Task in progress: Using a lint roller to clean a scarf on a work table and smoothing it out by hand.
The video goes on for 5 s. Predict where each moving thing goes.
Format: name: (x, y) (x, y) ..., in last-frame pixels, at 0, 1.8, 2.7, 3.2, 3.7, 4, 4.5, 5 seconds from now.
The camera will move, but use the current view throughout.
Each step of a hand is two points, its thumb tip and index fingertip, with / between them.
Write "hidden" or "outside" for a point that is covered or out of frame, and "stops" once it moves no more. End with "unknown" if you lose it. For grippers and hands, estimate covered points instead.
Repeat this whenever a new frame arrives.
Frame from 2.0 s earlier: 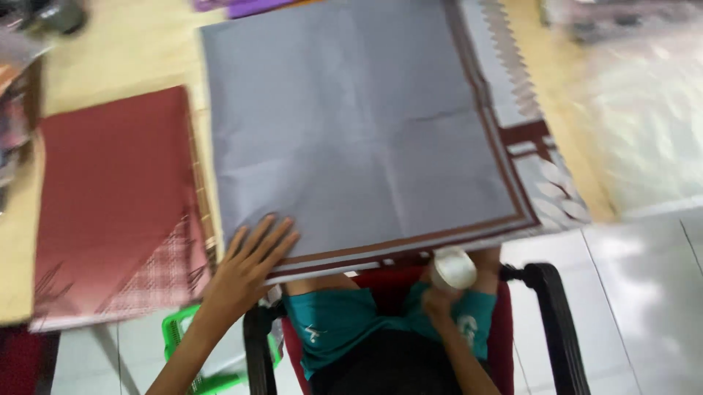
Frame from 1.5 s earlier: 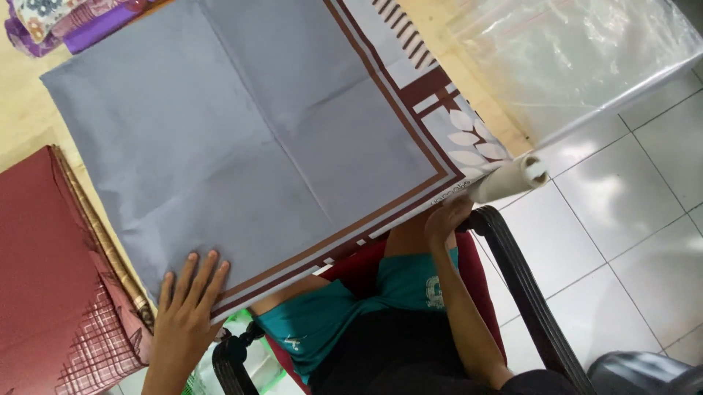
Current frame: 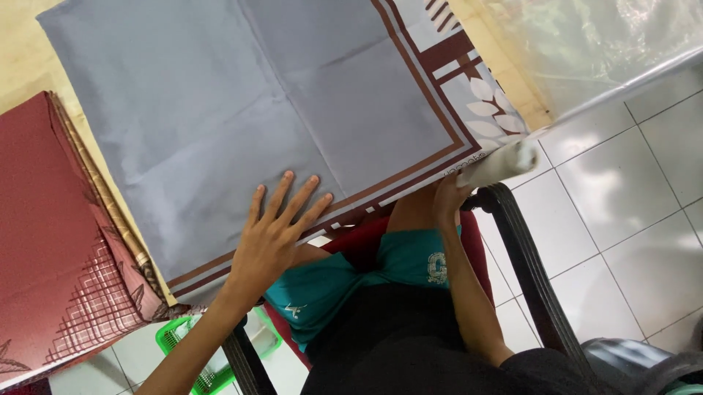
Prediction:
white lint roller: (497, 166) (481, 168) (302, 245) (217, 293) (472, 206) (466, 122) (358, 46) (412, 20)
left hand: (330, 252)/(335, 195) (236, 269)/(247, 222) (199, 244)/(211, 216) (203, 245)/(208, 217) (263, 268)/(258, 226) (243, 257)/(261, 224) (308, 135)/(285, 66) (319, 128)/(289, 48)
right hand: (458, 175)/(463, 169) (439, 178)/(434, 176) (291, 263)/(287, 252) (214, 295)/(222, 290) (428, 225)/(427, 212) (468, 154)/(482, 165) (399, 76)/(403, 70) (413, 76)/(433, 57)

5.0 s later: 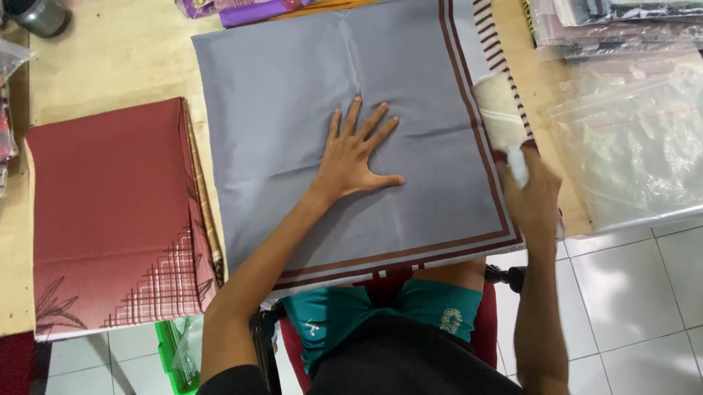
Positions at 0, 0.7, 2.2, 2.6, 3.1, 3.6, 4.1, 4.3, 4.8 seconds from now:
white lint roller: (502, 121) (521, 148) (543, 138) (503, 165) (436, 211) (558, 193) (539, 215) (556, 235) (412, 267)
left hand: (404, 186)/(398, 118) (406, 191)/(400, 118) (405, 193)/(398, 117) (402, 191)/(395, 116) (410, 205)/(407, 126) (412, 237)/(408, 158) (412, 238)/(409, 159) (414, 238)/(412, 160) (393, 277)/(434, 227)
right hand: (493, 164)/(511, 152) (514, 196)/(526, 183) (533, 191)/(547, 177) (510, 214)/(518, 198) (459, 265)/(469, 246) (538, 246)/(555, 237) (530, 268)/(544, 257) (524, 281)/(539, 273) (419, 268)/(418, 267)

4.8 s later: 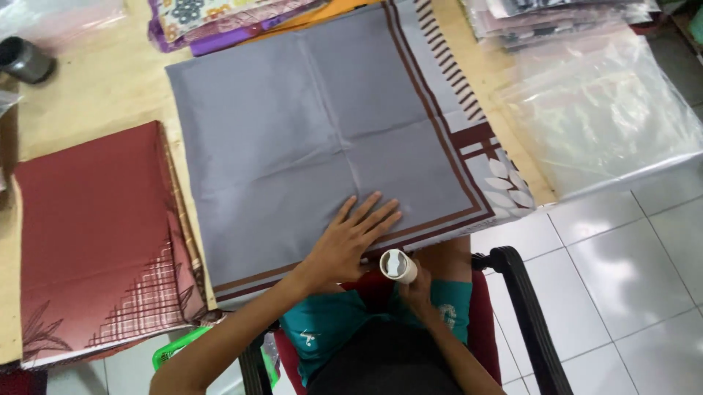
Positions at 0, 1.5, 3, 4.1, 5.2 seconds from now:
white lint roller: (400, 268) (413, 220) (267, 348) (427, 238) (272, 226)
left hand: (372, 271)/(402, 215) (257, 165)/(252, 139) (232, 174)/(230, 140) (266, 280)/(271, 252) (165, 191)/(179, 165)
right hand: (406, 268)/(405, 267) (415, 251)/(415, 251) (307, 332)/(293, 318) (395, 264)/(399, 255) (318, 243)/(317, 232)

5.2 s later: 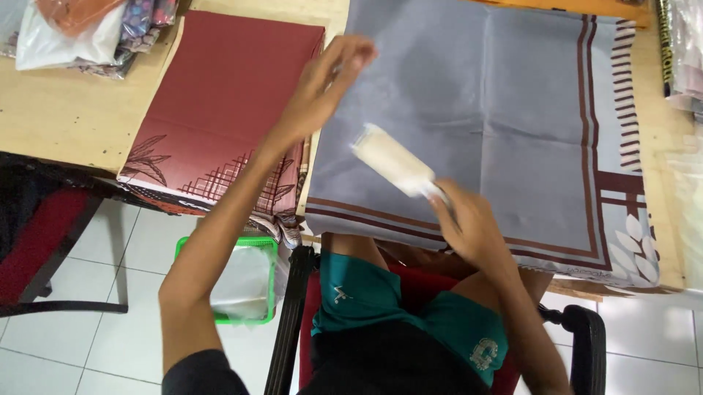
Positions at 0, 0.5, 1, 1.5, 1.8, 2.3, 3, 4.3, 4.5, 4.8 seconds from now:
white lint roller: (397, 163) (347, 167) (358, 224) (401, 161) (422, 156) (623, 178) (557, 179) (502, 302) (589, 308) (478, 305)
left hand: (364, 69)/(376, 56) (380, 114)/(401, 96) (380, 115)/(397, 87) (381, 141)/(388, 112) (383, 143)/(389, 112) (383, 143)/(389, 109) (486, 188)/(501, 126) (479, 259)/(526, 220) (475, 263)/(525, 220) (473, 264)/(527, 220)
right hand: (435, 199)/(433, 191) (387, 182)/(381, 171) (404, 243)/(400, 230) (409, 207)/(412, 195) (425, 202)/(428, 198) (602, 221)/(611, 217) (558, 226)/(568, 219) (482, 299)/(496, 299) (539, 301)/(546, 297) (524, 309)/(524, 302)

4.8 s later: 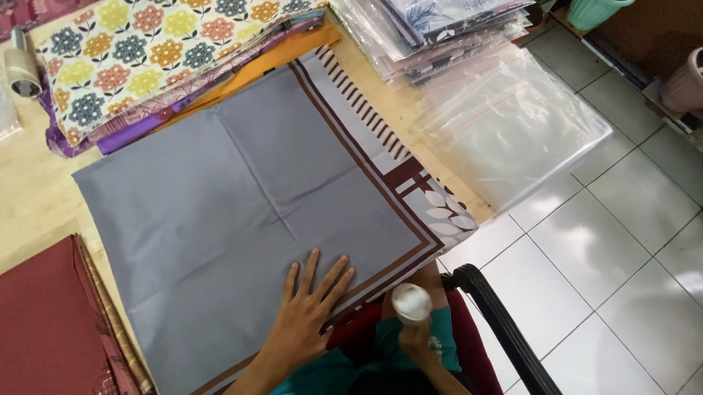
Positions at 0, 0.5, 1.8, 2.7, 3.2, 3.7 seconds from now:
white lint roller: (412, 305) (468, 249) (422, 313) (416, 276) (533, 293) (324, 37)
left hand: (353, 324)/(353, 268) (349, 324)/(353, 271) (352, 313)/(350, 258) (348, 288)/(354, 249) outside (98, 188)/(99, 176)
right hand: (442, 280)/(438, 272) (441, 264)/(446, 259) (406, 331)/(406, 327) (402, 296)/(400, 292) (438, 282)/(449, 290) (344, 89)/(339, 84)

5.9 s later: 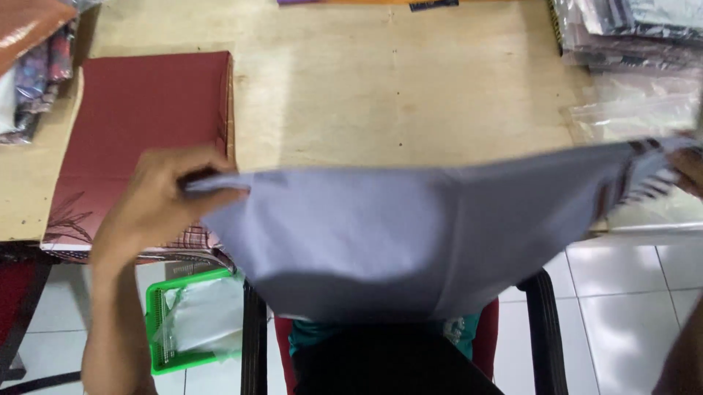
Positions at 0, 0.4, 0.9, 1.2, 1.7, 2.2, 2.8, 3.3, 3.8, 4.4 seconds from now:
white lint roller: hidden (573, 62) (538, 54) (556, 49) (411, 128) (476, 102) (494, 115) (550, 93) (567, 102) (477, 211)
gray scarf with maroon border: (439, 274) (427, 227) (428, 232) (431, 236) (413, 227) stops
left hand: (239, 199)/(241, 181) (277, 119)/(273, 119) (277, 103)/(272, 92) (289, 125)/(259, 92) (349, 140)/(336, 110) (367, 136)/(355, 92) (451, 130)/(458, 89) (456, 129)/(460, 88) (458, 132)/(466, 89) (457, 165)/(472, 132)
right hand: (673, 149)/(665, 139) (571, 107)/(577, 112) (553, 92)/(563, 95) (559, 89)/(571, 87) (436, 168)/(441, 156) (483, 146)/(482, 140) (503, 156)/(509, 146) (545, 141)/(549, 132) (560, 151)/(567, 140) (489, 260)/(494, 247)

